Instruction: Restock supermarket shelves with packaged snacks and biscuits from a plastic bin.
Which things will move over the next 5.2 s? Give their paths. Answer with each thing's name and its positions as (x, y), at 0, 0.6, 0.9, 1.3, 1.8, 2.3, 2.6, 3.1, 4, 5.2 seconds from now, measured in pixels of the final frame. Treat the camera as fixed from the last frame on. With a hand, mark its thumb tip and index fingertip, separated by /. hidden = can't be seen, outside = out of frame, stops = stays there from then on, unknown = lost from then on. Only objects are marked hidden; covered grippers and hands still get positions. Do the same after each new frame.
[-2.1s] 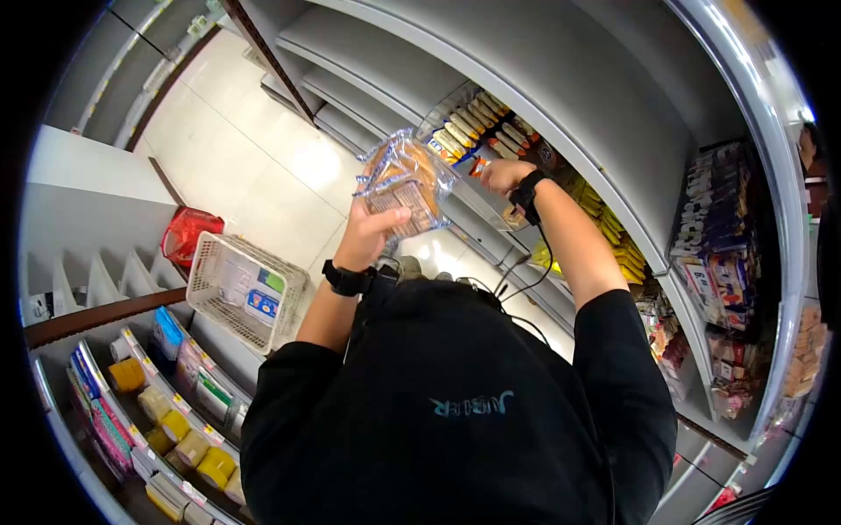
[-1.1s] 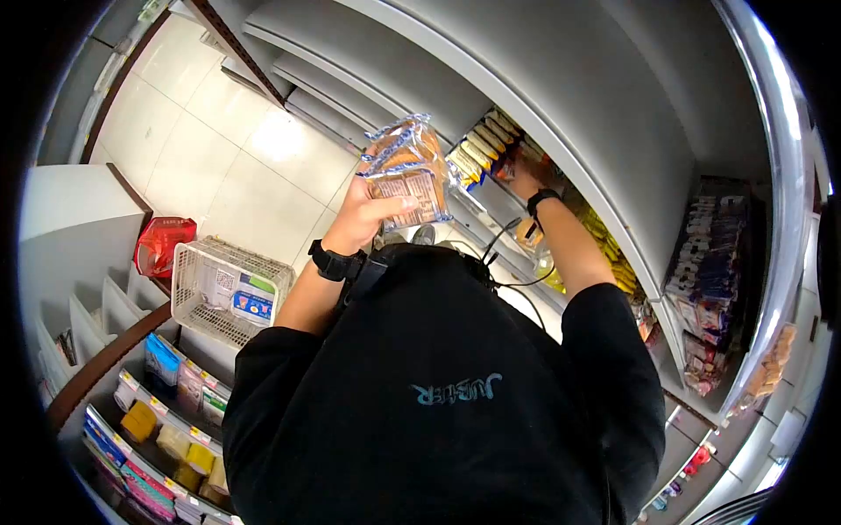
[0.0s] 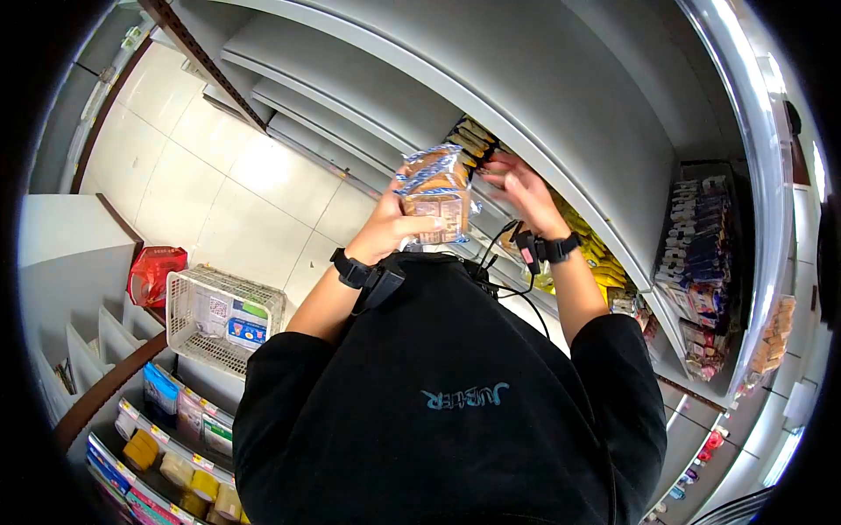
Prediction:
bunch of clear, blue-edged biscuit packs: (436, 196) (502, 199) (525, 186) (518, 182) (519, 183) (529, 186) (529, 186) hidden hidden hidden
clear pack of brown biscuits: (508, 233) (508, 233) (508, 233) (508, 233) (508, 233) (515, 230) (510, 228) (518, 195) (520, 192) hidden
left hand: (441, 219)/(433, 164) (489, 229)/(476, 186) (467, 211)/(465, 187) (446, 204)/(450, 190) (449, 214)/(452, 208) (456, 210)/(464, 209) (452, 209)/(462, 213) (440, 208)/(451, 211) (432, 198)/(444, 203) (587, 378)/(583, 379)
right hand: (506, 176)/(499, 149) (506, 227)/(521, 178) (528, 202)/(546, 162) (521, 199)/(534, 151) (517, 199)/(531, 155) (517, 234)/(529, 210) (519, 240)/(527, 222) (533, 198)/(541, 197) (543, 181)/(546, 177) (569, 413)/(569, 412)

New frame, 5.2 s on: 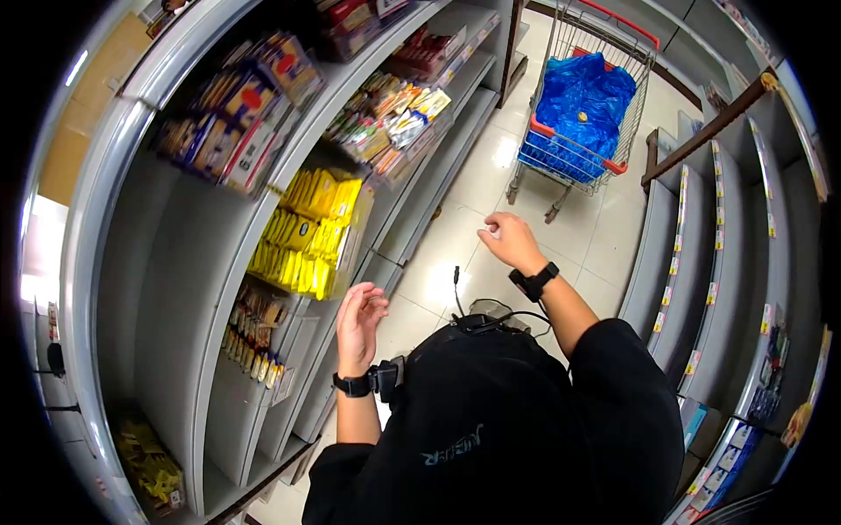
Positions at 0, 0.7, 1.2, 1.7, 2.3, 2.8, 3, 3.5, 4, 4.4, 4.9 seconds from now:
white and orange square cracker packet: hidden hidden hidden hidden (417, 108) (414, 235) (417, 246) (419, 275) (427, 294) (430, 304) (417, 321)
stack of green and white snack packets: hidden (349, 146) (349, 146) (349, 146) (349, 146) (349, 146) (349, 146) (349, 146) (345, 152) (345, 155) (374, 100)
left hand: (357, 290)/(370, 283) (376, 165)/(379, 163) (369, 156)/(371, 153) (431, 233)/(429, 229) (438, 254)/(437, 241) (423, 232)/(413, 228) (425, 241)/(412, 241) (425, 270)/(412, 267) (434, 289)/(419, 287) (435, 302)/(420, 300) (426, 318)/(416, 313)
right hand: (483, 230)/(490, 222) (495, 158)/(498, 149) (405, 91)/(388, 74) (375, 71)/(377, 71) (420, 115)/(405, 109) (388, 98)/(374, 85) (389, 106)/(392, 97) (377, 119)/(353, 99) (363, 158)/(328, 129) (358, 159)/(331, 143) (389, 109)/(370, 78)

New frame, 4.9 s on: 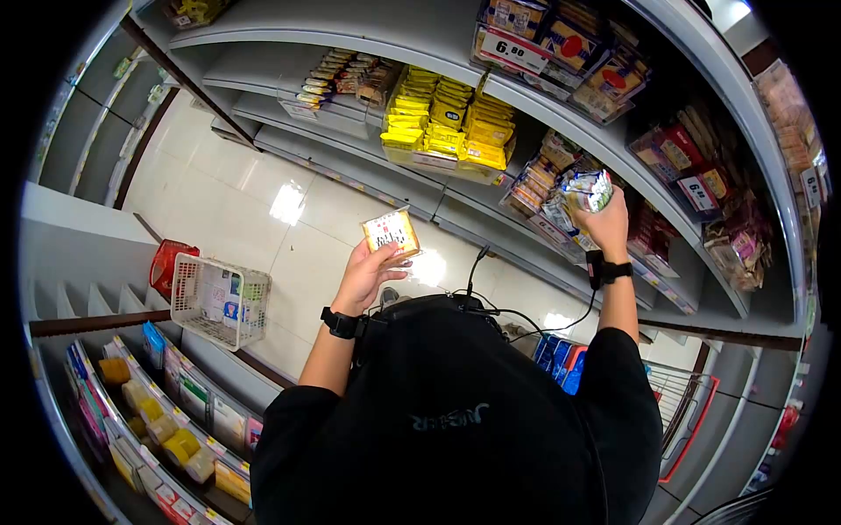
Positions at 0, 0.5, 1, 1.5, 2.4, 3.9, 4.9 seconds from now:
white and orange square cracker packet: (390, 234) (310, 229) (244, 218) (222, 158) (237, 142) (368, 181) (379, 179)
stack of green and white snack packets: (587, 190) (382, 163) (333, 79) (340, 95) (359, 104) stops
stack of blue, white and yellow snack packets: hidden hidden hidden hidden hidden (571, 208) (556, 171)
left hand: (393, 241)/(397, 233) (314, 232)/(322, 223) (243, 220)/(250, 216) (220, 158)/(228, 157) (230, 142)/(240, 141) (369, 185)/(372, 184) (380, 182)/(384, 180)
right hand: (577, 204)/(607, 185) (372, 194)/(401, 133) (336, 89)/(339, 54) (340, 105)/(349, 79) (383, 96)/(403, 88) (564, 165)/(573, 137) (551, 196)/(572, 152)

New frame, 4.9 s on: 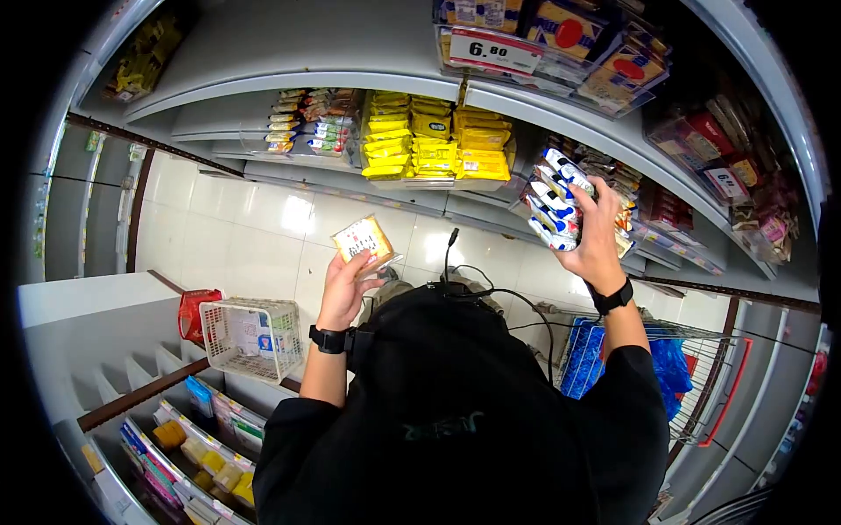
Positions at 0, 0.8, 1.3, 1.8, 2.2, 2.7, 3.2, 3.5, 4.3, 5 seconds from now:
white and orange square cracker packet: (363, 244) (203, 264) (192, 260) (196, 237) (199, 223) (196, 226) (197, 228) (199, 227) (261, 190) (492, 239)
stack of blue, white and yellow snack packets: (557, 199) (255, 143) (281, 133) (287, 133) (298, 134) (290, 143) (300, 135) stops
left hand: (364, 249)/(369, 242) (210, 265)/(216, 255) (200, 262)/(205, 256) (203, 240)/(210, 234) (205, 226)/(211, 220) (203, 228)/(211, 223) (205, 231)/(211, 226) (207, 230)/(214, 224) (233, 221)/(247, 209) (314, 250)/(327, 245)
right hand: (555, 231)/(575, 183) (258, 165)/(254, 114) (273, 143)/(274, 113) (282, 145)/(277, 107) (281, 144)/(293, 111) (277, 138)/(272, 131) (289, 138)/(289, 132) (285, 135)/(289, 131) (258, 200)/(268, 194) (492, 256)/(497, 254)

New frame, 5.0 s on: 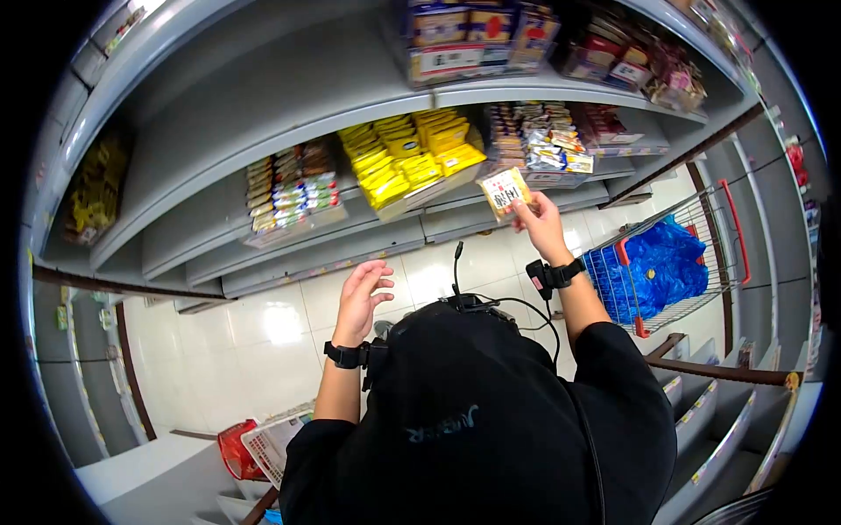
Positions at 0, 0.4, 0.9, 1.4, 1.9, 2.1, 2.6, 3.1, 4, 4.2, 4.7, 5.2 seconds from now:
white and orange square cracker packet: (506, 192) (565, 182) (599, 129) stops
clear bin of assorted snack packets: (539, 140) (539, 140) (539, 140) (543, 146) (533, 135) (522, 135) (538, 133) (564, 132) stops
clear bin of yellow snack packets: (410, 157) (410, 157) (410, 157) (410, 157) (410, 157) (410, 157) (410, 157) (410, 157) (435, 150) (464, 143) (475, 134) (473, 133)
left hand: (378, 268)/(385, 261) (514, 234)/(515, 232) (557, 190)/(559, 193) (566, 155)/(567, 168) (563, 132)/(562, 145) (531, 143)/(520, 147) (515, 135)/(512, 136) (491, 147)/(476, 159) (401, 155)/(386, 150) (435, 136)/(422, 135) (377, 170)/(363, 182) (267, 211)/(255, 231)
right hand: (515, 198)/(516, 198) (586, 184)/(580, 187) (595, 193)/(592, 194) (585, 172)/(581, 160) (613, 173)/(606, 166) (612, 171)/(604, 165) (600, 153)/(592, 151) (595, 151)/(587, 148) (486, 142)/(486, 145) (509, 140)/(518, 128) (505, 140)/(508, 128) (365, 171)/(373, 162)

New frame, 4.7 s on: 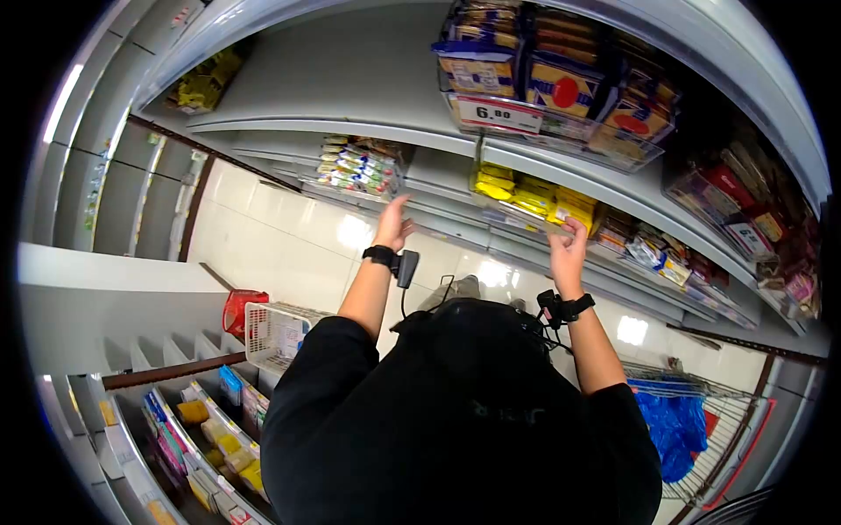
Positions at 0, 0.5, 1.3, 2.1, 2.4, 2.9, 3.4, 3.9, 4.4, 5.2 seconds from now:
clear bin with rows of biscuit packets: (360, 168) (360, 168) (408, 160) (434, 165) (434, 165) (434, 165) (434, 165) (434, 165) (434, 165) hidden
clear bin of red snack packets: (710, 281) (710, 281) (710, 281) (710, 281) (710, 281) (710, 281) (710, 281) (710, 281) (717, 281) (740, 300)
left hand: (404, 195)/(399, 195) (310, 180)/(303, 187) (378, 156)/(384, 143) (452, 217)/(454, 222) (572, 266)/(573, 271) (653, 290)/(650, 294) (662, 275)/(658, 286) (662, 268)/(660, 278) (669, 278)/(665, 282) (682, 302)/(676, 303)
right hand: (551, 230)/(566, 217) (383, 194)/(403, 185) (454, 194)/(463, 208) (614, 307)/(620, 311) (641, 342)/(643, 343) (696, 318)/(704, 315) (724, 298)/(729, 298) (743, 294)/(750, 302) (739, 293)/(736, 294) (759, 302)/(756, 305)

